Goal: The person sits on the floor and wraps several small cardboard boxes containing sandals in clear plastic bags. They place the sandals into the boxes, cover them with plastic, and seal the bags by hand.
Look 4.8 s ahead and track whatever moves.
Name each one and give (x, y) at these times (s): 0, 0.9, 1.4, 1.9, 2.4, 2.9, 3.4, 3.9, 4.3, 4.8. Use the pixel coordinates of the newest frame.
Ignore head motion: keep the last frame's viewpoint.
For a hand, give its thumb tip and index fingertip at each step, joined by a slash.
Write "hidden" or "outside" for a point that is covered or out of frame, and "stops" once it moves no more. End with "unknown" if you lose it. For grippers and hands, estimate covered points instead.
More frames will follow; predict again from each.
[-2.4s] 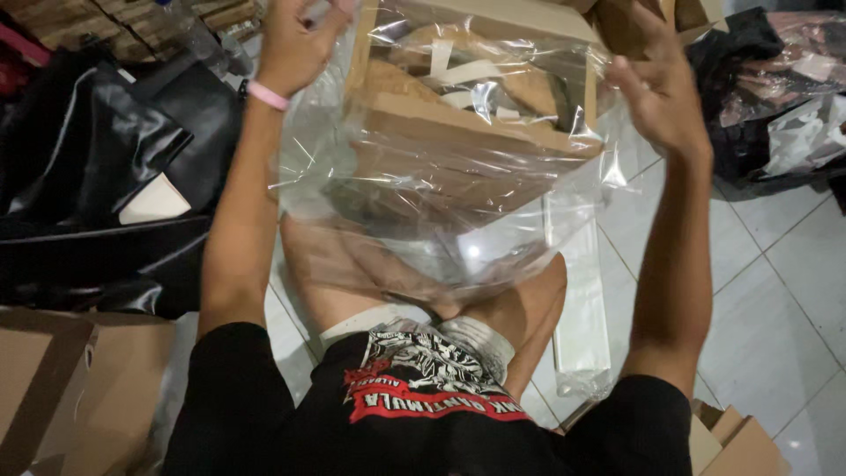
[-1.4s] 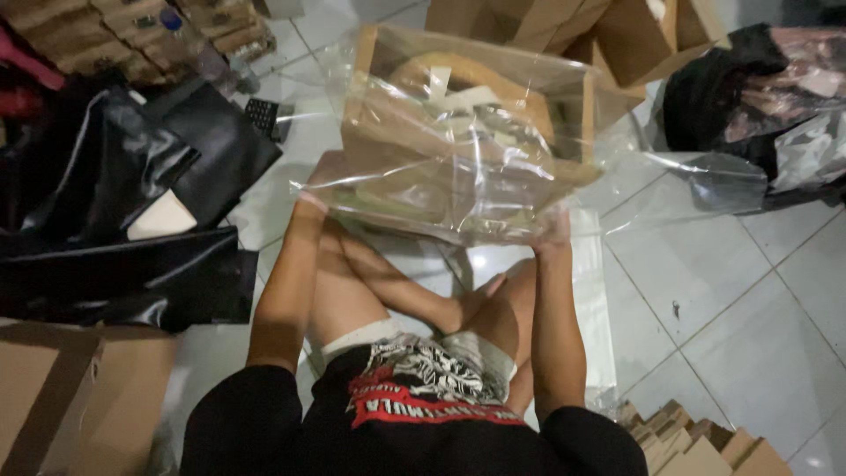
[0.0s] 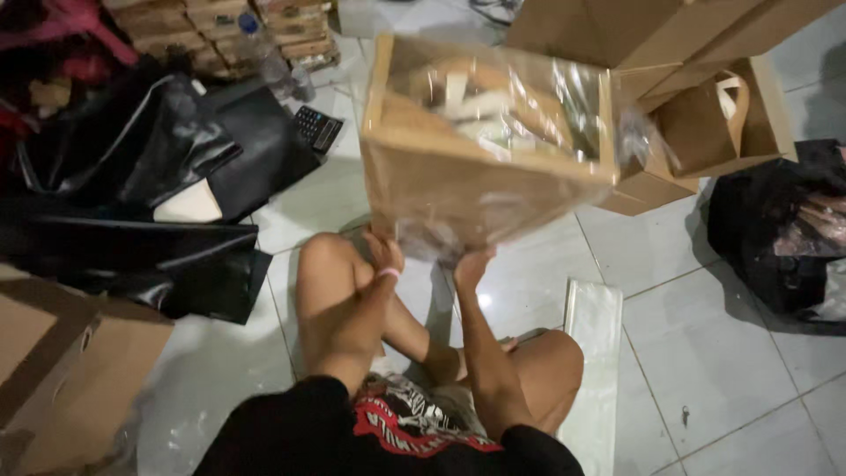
stack of cardboard sandal boxes: (476, 152) (409, 203) (452, 288) (460, 259) (410, 342) outside outside outside outside outside
clear plastic bag: (476, 159) (422, 153) (467, 261) (462, 249) (443, 290) outside outside outside outside outside
left hand: (391, 227)/(365, 233) (325, 156)/(335, 146) (475, 136)/(484, 115) (392, 293)/(392, 283) (424, 357)/(406, 340) outside outside outside outside outside
right hand: (482, 240)/(497, 240) (543, 212)/(541, 211) (625, 282)/(596, 303) (617, 147)/(548, 126) (548, 328)/(538, 285) outside outside outside outside outside

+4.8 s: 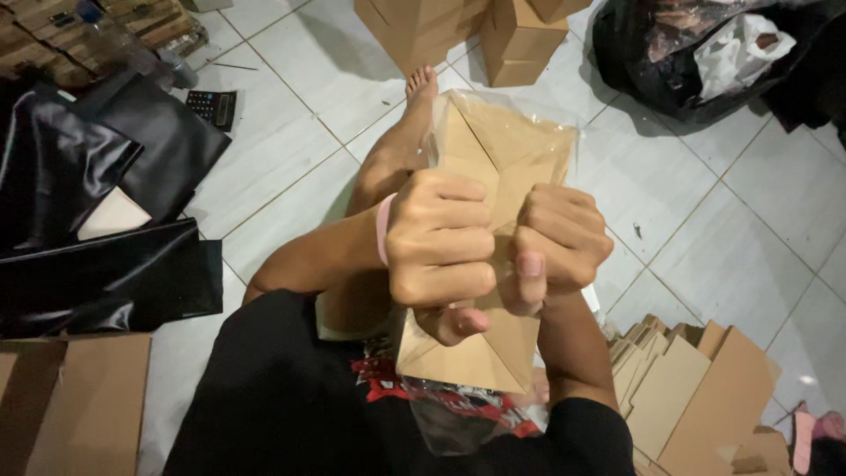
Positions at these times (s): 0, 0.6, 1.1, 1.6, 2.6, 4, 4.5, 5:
stack of cardboard sandal boxes: (492, 238) (487, 233) (482, 281) (462, 178) stops
clear plastic bag: (496, 238) (490, 236) (464, 260) (484, 241) (490, 201) (495, 195) (482, 207) (485, 213)
left hand: (480, 305)/(448, 265) (542, 313)/(513, 251) (583, 154)/(551, 169) (573, 255)/(545, 233) (477, 231)/(478, 206) (489, 208)/(484, 198) (481, 187)/(501, 166) (428, 218)/(427, 200)
right hand: (520, 244)/(536, 254) (505, 175)/(510, 188) (479, 203)/(476, 189) (473, 237)/(438, 214) (506, 181)/(505, 181) (515, 188)/(510, 201) (513, 220)/(507, 233) (505, 222)/(499, 235)

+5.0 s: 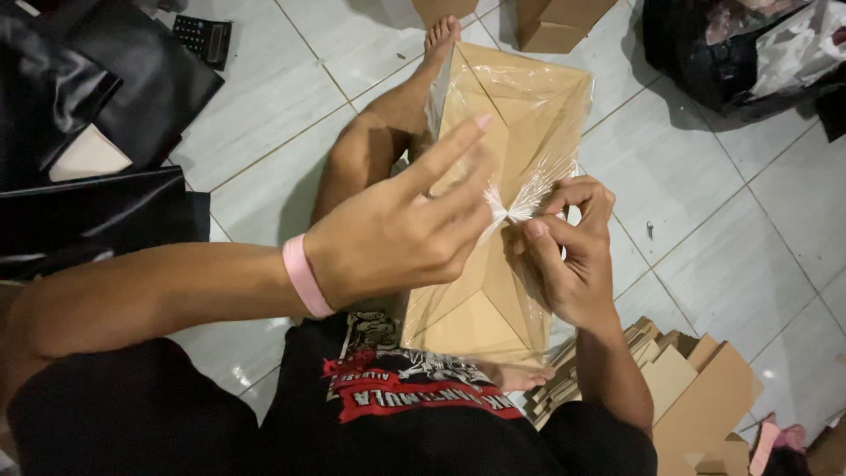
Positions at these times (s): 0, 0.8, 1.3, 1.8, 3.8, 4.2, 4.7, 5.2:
stack of cardboard sandal boxes: (496, 212) (496, 212) (496, 212) (496, 212) (346, 36) (332, 36) stops
clear plastic bag: (505, 214) (508, 183) (505, 183) (497, 181) (357, 49) (352, 58) stops
left hand: (443, 221)/(444, 200) (496, 197)/(508, 178) (495, 186)/(496, 178) (489, 177)/(486, 181) outside (377, 218)/(380, 207) (413, 215)/(420, 214) (447, 259)/(452, 262)
right hand: (527, 228)/(516, 240) (532, 165)/(546, 133) (513, 176)/(517, 175) (510, 180)/(516, 161) (416, 136)/(419, 132) (549, 259)/(592, 269) (602, 428)/(622, 453) outside

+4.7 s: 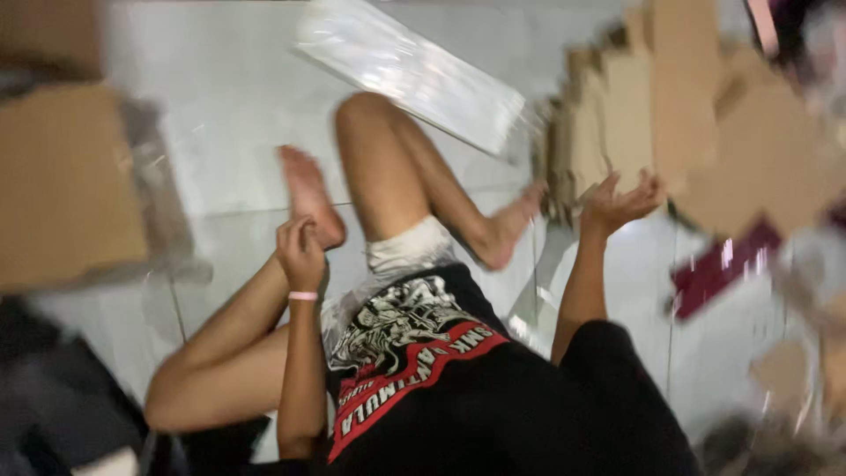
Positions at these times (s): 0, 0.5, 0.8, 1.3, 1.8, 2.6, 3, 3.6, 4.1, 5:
clear plastic bag: hidden (556, 379) (556, 240) (360, 128) (394, 118) (351, 178) (329, 180) (264, 185) (194, 116) (181, 184)
clear plastic bag: hidden hidden hidden hidden hidden (690, 110) (653, 130) (555, 183) stops
left hand: (309, 226)/(311, 219) (369, 224)/(374, 221) (367, 229)/(367, 221) (328, 172)/(360, 150) (242, 194)/(243, 181) (142, 186)/(142, 197) unknown
right hand: (618, 172)/(650, 171) (552, 327)/(567, 348) (544, 251)/(566, 242) (491, 157)/(501, 128) (628, 70)/(630, 68) (758, 75)/(766, 74) unknown

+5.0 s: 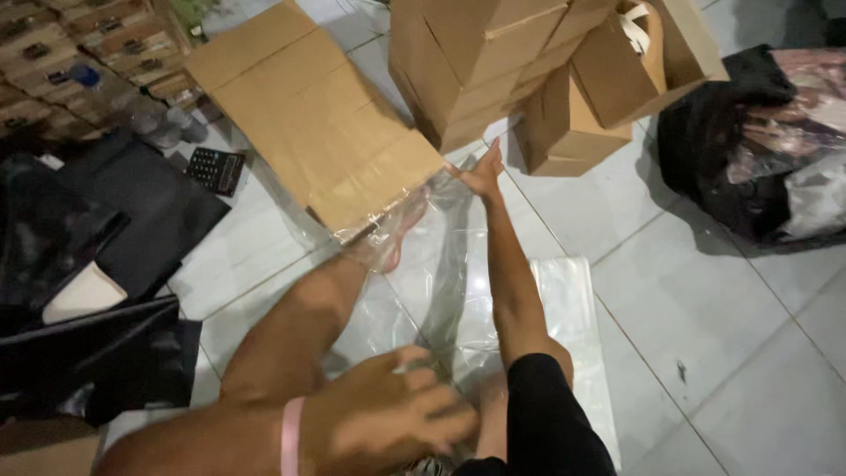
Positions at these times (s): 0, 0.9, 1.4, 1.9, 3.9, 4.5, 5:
clear plastic bag: (423, 271) (423, 271) (423, 271) (423, 271) (579, 465) (540, 363) (605, 306)
stack of cardboard sandal boxes: (482, 59) (492, 72) (606, 192) (616, 272) (668, 324) stops
left hand: (428, 438)/(456, 410) (405, 404)/(435, 376) (435, 380)/(458, 345) (553, 277)/(552, 201) (716, 275)/(742, 166) (455, 274)/(436, 281) (608, 131)/(594, 138)
right hand: (451, 156)/(500, 128) (435, 158)/(499, 126) (515, 302)/(559, 260) (580, 341)/(601, 309) outside outside outside/(815, 313)

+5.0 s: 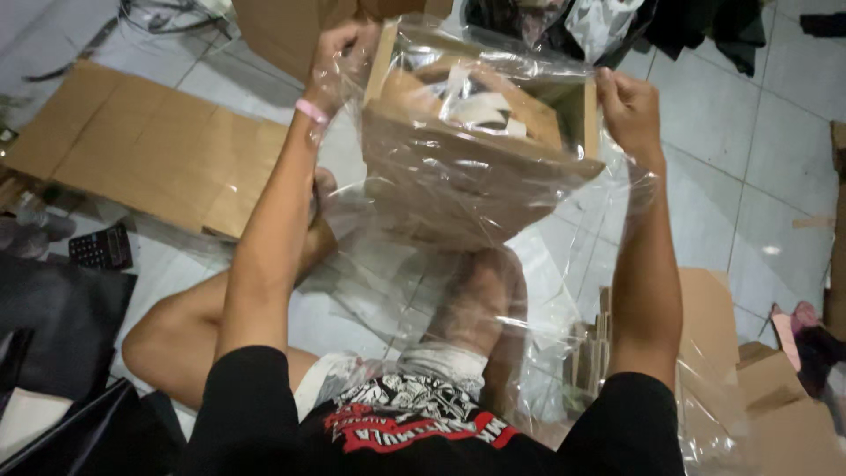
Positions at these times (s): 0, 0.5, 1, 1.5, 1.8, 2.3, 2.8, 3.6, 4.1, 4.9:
clear plastic bag: (482, 178) (474, 192) (473, 156) (470, 154) (464, 158) (457, 159) (473, 163) (470, 148) (445, 185) (393, 235)
stack of cardboard sandal boxes: (476, 139) (476, 139) (476, 139) (467, 137) (461, 142) (463, 140) (471, 133) (468, 137) (437, 179) (333, 314)
left hand: (379, 30)/(380, 44) (375, 137)/(364, 130) (368, 146)/(357, 140) (359, 164)/(349, 161) (362, 166)/(352, 162) (347, 153)/(337, 149) (492, 152)/(468, 57) (407, 218)/(395, 202) (370, 267)/(354, 234) (385, 86)/(391, 80)
right hand: (597, 69)/(594, 95) (571, 181)/(572, 162) (526, 197)/(508, 183) (507, 189)/(488, 178) (509, 192)/(488, 184) (493, 191)/(471, 187) (472, 236)/(454, 238) (464, 235)/(466, 254) (420, 296)/(465, 271) (521, 262)/(514, 295)

